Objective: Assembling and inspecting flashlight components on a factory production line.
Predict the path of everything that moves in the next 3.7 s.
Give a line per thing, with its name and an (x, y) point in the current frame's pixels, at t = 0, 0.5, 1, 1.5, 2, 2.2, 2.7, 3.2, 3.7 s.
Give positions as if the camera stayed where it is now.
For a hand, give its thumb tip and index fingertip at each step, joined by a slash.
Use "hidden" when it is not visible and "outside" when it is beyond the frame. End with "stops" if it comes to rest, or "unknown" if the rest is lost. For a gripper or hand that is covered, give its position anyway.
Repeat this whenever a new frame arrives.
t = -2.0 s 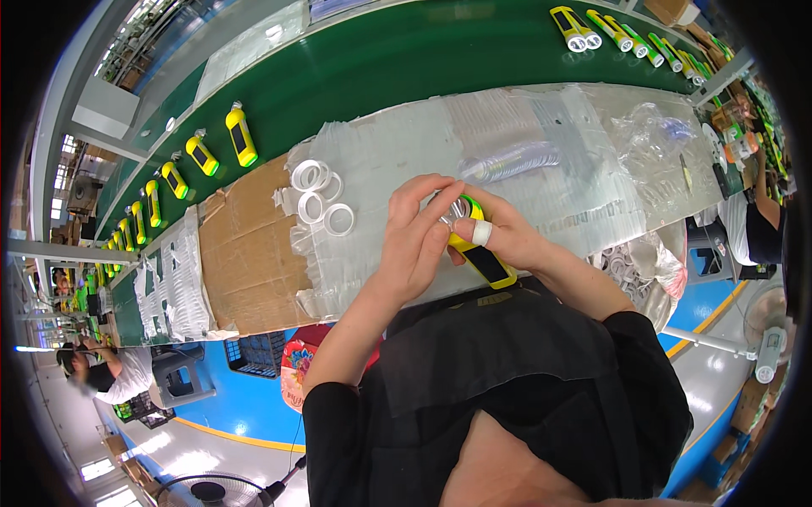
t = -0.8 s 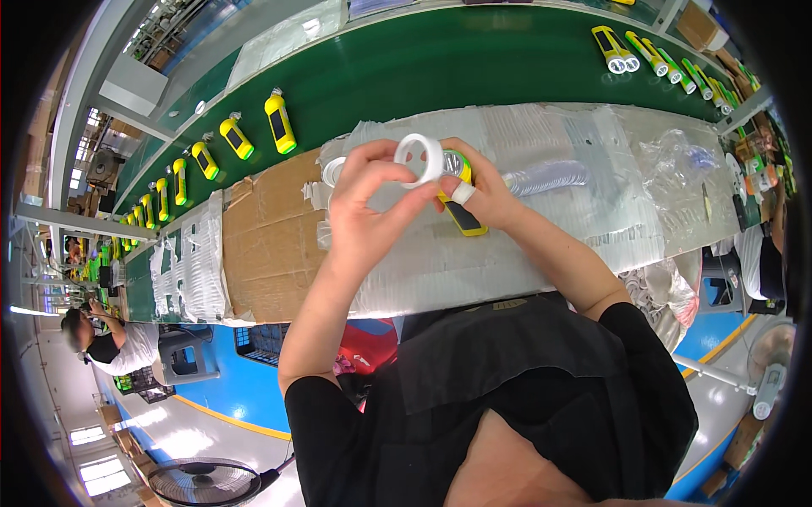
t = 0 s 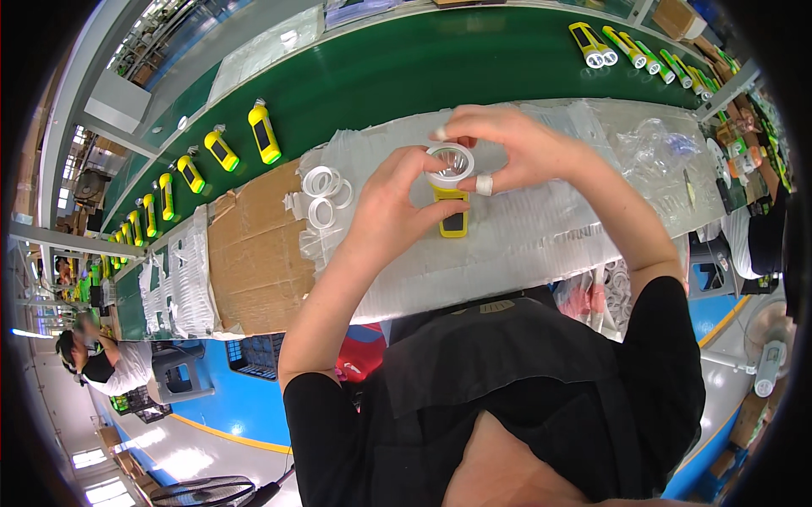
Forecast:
yellow-green flashlight: (452, 203) (457, 213) (447, 224) (446, 226) (397, 129) (398, 81) (583, 48) stops
yellow-green flashlight: (264, 133) (264, 133) (264, 133) (264, 133) (264, 133) (264, 133) (327, 93) (452, 232) (458, 288)
white plastic ring: (449, 164) (450, 159) (450, 157) (464, 159) (517, 118) (540, 102) (594, 64) stops
left hand: (459, 201)/(441, 164) (466, 191)/(442, 162) (467, 184)/(440, 161) (465, 203)/(442, 135) (437, 165)/(422, 138) (397, 119)/(370, 87) (342, 116)/(322, 87) (414, 160)/(419, 131) (465, 275)/(464, 223)
right hand: (468, 182)/(453, 148) (452, 169)/(473, 146) (447, 178)/(458, 137) (464, 188)/(453, 150) (432, 103)/(429, 100) (454, 58)/(452, 55) (475, 75)/(467, 72) (457, 212)/(436, 195) (427, 248)/(412, 234)

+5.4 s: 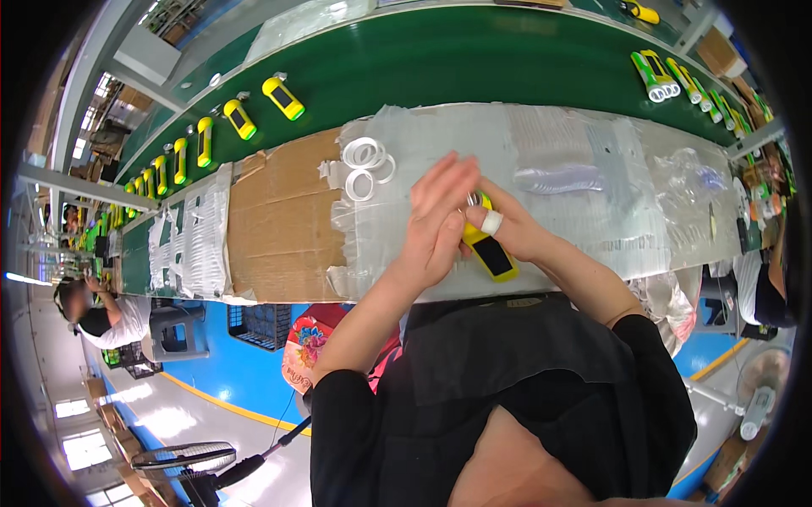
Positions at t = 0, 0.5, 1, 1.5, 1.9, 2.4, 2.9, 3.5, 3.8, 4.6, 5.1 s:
yellow-green flashlight: (486, 241) (490, 189) (510, 200) (531, 214) (543, 216) (543, 230) (536, 226) (559, 23) (675, 89) stops
yellow-green flashlight: (283, 98) (283, 98) (283, 98) (283, 98) (283, 98) (283, 98) (283, 98) (283, 98) (298, 77) (539, 265) (546, 269)
white plastic ring: hidden (379, 170) (460, 163) (500, 167) (501, 159) (498, 158) (526, 170) hidden hidden (685, 110) (685, 110)
left hand: (455, 206)/(468, 173) (393, 181)/(373, 157) (473, 197)/(463, 170) (512, 204)/(497, 171) (516, 197)/(496, 165) (513, 188)/(496, 159) (496, 241)/(473, 142) (357, 89)/(336, 70) (332, 102)/(325, 98) (456, 133)/(508, 145) (482, 232)/(514, 196)
right hand: (465, 203)/(448, 187) (465, 177)/(455, 155) (472, 172)/(460, 140) (519, 193)/(513, 157) (502, 191)/(515, 149) (503, 174)/(513, 140) (528, 189)/(521, 146) (585, 53)/(595, 54) (588, 63)/(597, 51) (500, 210)/(463, 214) (494, 210)/(474, 197)

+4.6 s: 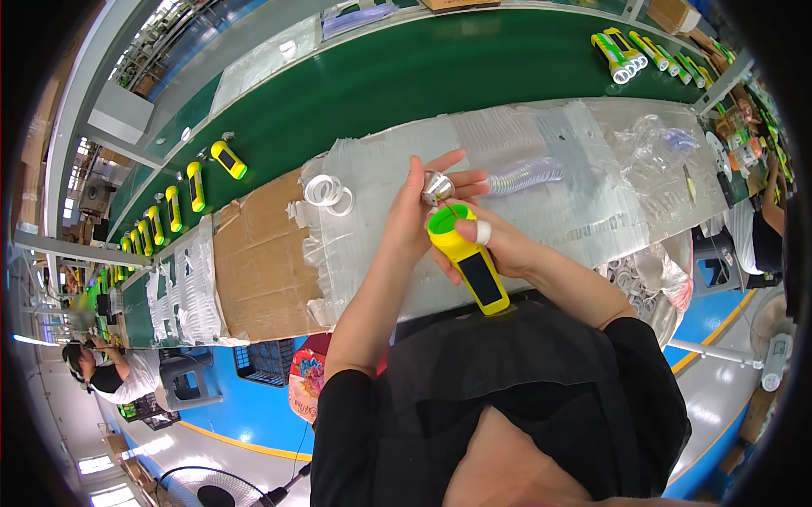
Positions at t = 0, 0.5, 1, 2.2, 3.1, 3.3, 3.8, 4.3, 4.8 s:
yellow-green flashlight: (469, 260) (486, 265) (535, 238) (410, 205) (433, 208) (440, 210) (449, 216) stops
white plastic ring: hidden hidden hidden hidden (418, 179) (443, 165) (455, 170) (455, 159) (456, 162)
left hand: (410, 152)/(464, 152) (451, 240)/(473, 201) (476, 197)/(470, 164) (337, 195)/(310, 166) (424, 208)/(419, 177) (451, 205)/(438, 167) (467, 200)/(447, 172) (472, 190)/(452, 165) (470, 190)/(448, 165)
right hand: (458, 217)/(429, 226) (457, 217)/(439, 208) (533, 185)/(507, 181) (403, 181)/(395, 167) (432, 196)/(413, 146) (458, 181)/(453, 143) (471, 190)/(458, 152) (448, 178)/(473, 143) (452, 184)/(467, 150)

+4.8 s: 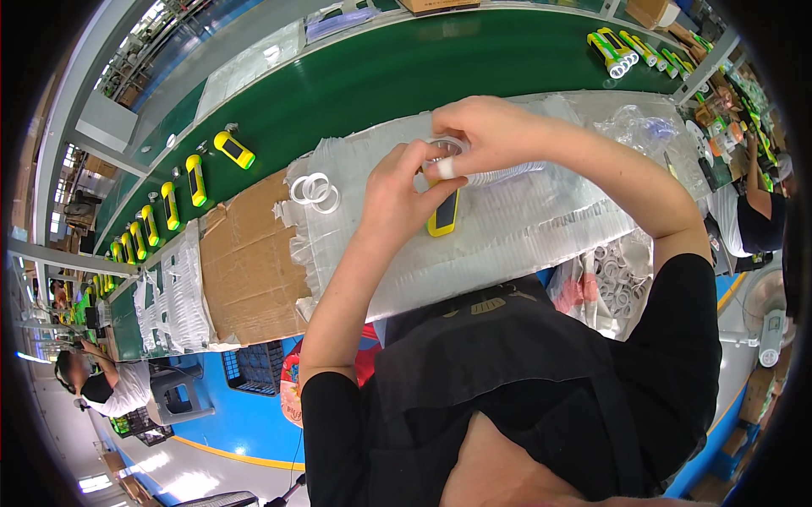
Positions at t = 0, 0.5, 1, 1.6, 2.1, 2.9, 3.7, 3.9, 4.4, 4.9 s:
yellow-green flashlight: (444, 203) (437, 201) (390, 130) (524, 31) (583, 32) stops
yellow-green flashlight: (233, 150) (233, 150) (233, 150) (242, 136) (436, 141) (465, 260) (490, 221) (450, 229) (384, 189) (396, 186)
white plastic ring: (444, 156) (440, 155) hidden hidden (602, 45) stops
left hand: (459, 179)/(438, 155) (457, 185)/(440, 138) (421, 167)/(403, 149) (274, 145)/(264, 142) (433, 207)/(426, 170) (444, 230)/(464, 201) (448, 198)/(453, 164) (425, 217)/(433, 181) (343, 173)/(310, 143) (376, 186)/(361, 167)
right hand: (442, 173)/(455, 141) (441, 167)/(449, 136) (419, 109)/(414, 108) (529, 51)/(536, 38) (446, 113)/(429, 117) (424, 226)/(411, 220) (467, 191)/(450, 185) (427, 211)/(415, 206) (396, 167)/(385, 152) (385, 179)/(377, 157)

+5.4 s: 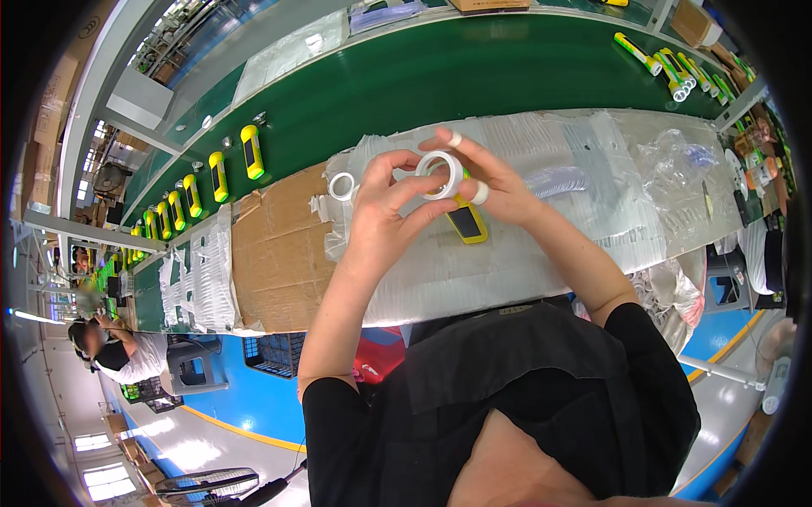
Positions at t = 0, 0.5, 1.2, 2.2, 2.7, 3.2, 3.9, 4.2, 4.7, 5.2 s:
yellow-green flashlight: (462, 209) (477, 214) (475, 224) (429, 97) (618, 51) stops
yellow-green flashlight: (252, 152) (252, 152) (252, 152) (252, 152) (275, 137) (489, 195) (510, 278) (559, 245) (525, 251) (462, 260)
white plastic ring: (438, 175) (480, 171) (482, 163) (582, 98) (637, 65) stops
left hand: (446, 205)/(441, 179) (494, 202)/(478, 173) (495, 195)/(479, 168) (396, 130)/(369, 92) (292, 146)/(292, 140) (450, 201)/(439, 165) (483, 235)/(501, 207) (504, 199)/(495, 162) (484, 214)/(490, 175) (446, 230)/(462, 200)
right hand: (459, 171)/(446, 132) (505, 185)/(492, 164) (481, 187)/(484, 151) (473, 65)/(472, 63) (546, 62)/(547, 52) (486, 152)/(475, 156) (480, 225)/(465, 211) (562, 187)/(537, 176) (504, 206)/(486, 197) (449, 224)/(436, 212)

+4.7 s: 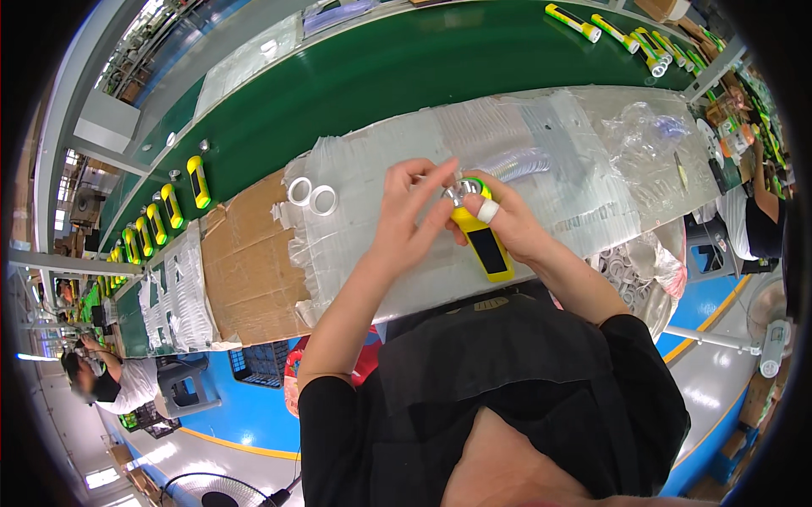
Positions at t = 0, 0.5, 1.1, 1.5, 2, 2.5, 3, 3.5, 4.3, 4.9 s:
yellow-green flashlight: (483, 236) (427, 250) (400, 194) (409, 200) (425, 204) (430, 206) (433, 215) (424, 221) (422, 219) (436, 273)
white plastic ring: (324, 199) (324, 199) (329, 162) (380, 167) (416, 164) (434, 162) (440, 156) (430, 162) (429, 162) (411, 238)
left hand: (445, 202)/(448, 162) (407, 222)/(420, 190) (344, 180)/(330, 153) (395, 195)/(384, 167) (422, 201)/(418, 166) (450, 191)/(437, 162) (454, 183)/(442, 156) (450, 185)/(436, 157) (444, 188)/(430, 160) (439, 256)/(409, 233)
right hand: (464, 192)/(446, 184) (409, 216)/(396, 205) (391, 172)/(380, 156) (392, 178)/(377, 157) (435, 177)/(413, 131) (468, 168)/(455, 152) (446, 174)/(461, 134) (441, 193)/(447, 135) (425, 170)/(410, 127) (445, 320)/(426, 301)

